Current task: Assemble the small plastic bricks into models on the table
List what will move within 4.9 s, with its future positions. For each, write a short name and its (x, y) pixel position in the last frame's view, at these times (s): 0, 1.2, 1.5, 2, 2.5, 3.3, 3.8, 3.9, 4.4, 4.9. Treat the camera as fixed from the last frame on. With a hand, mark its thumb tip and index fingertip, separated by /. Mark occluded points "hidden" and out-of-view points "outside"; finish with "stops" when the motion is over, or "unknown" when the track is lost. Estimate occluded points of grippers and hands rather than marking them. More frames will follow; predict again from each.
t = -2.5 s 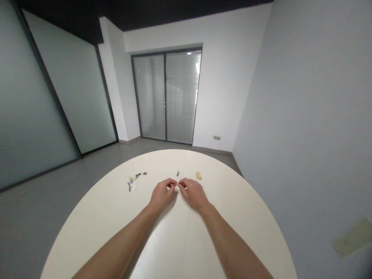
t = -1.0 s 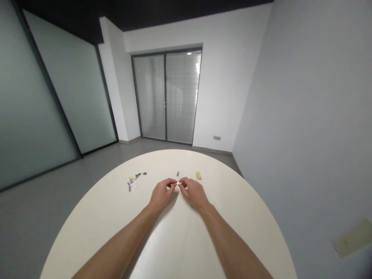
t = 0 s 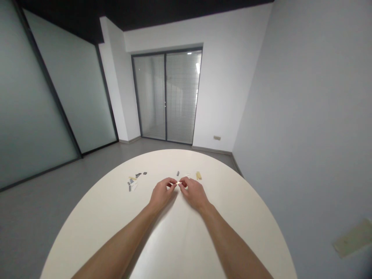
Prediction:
small cream brick assembly: (178, 183) (182, 183) (185, 180) (198, 175) stops
right hand: (180, 184)/(180, 184) (183, 184)/(180, 183) (188, 180)/(184, 180) (200, 175)/(198, 174) (203, 175)/(201, 175) (202, 176)/(200, 174) (201, 176)/(199, 175) (200, 176)/(199, 175) (201, 176)/(201, 174) (180, 189)/(177, 187)

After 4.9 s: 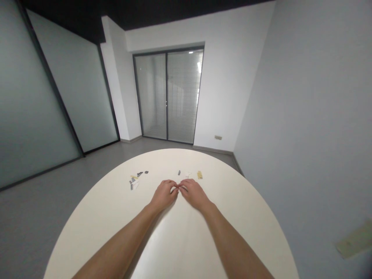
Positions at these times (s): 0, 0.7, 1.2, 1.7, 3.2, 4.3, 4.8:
small white brick: (135, 184) (138, 186) (175, 185) (168, 184) (179, 187) stops
left hand: (177, 189)/(180, 189) (162, 182)/(156, 180) (175, 186)/(178, 180) (166, 185)/(169, 179) (177, 187)/(177, 188) stops

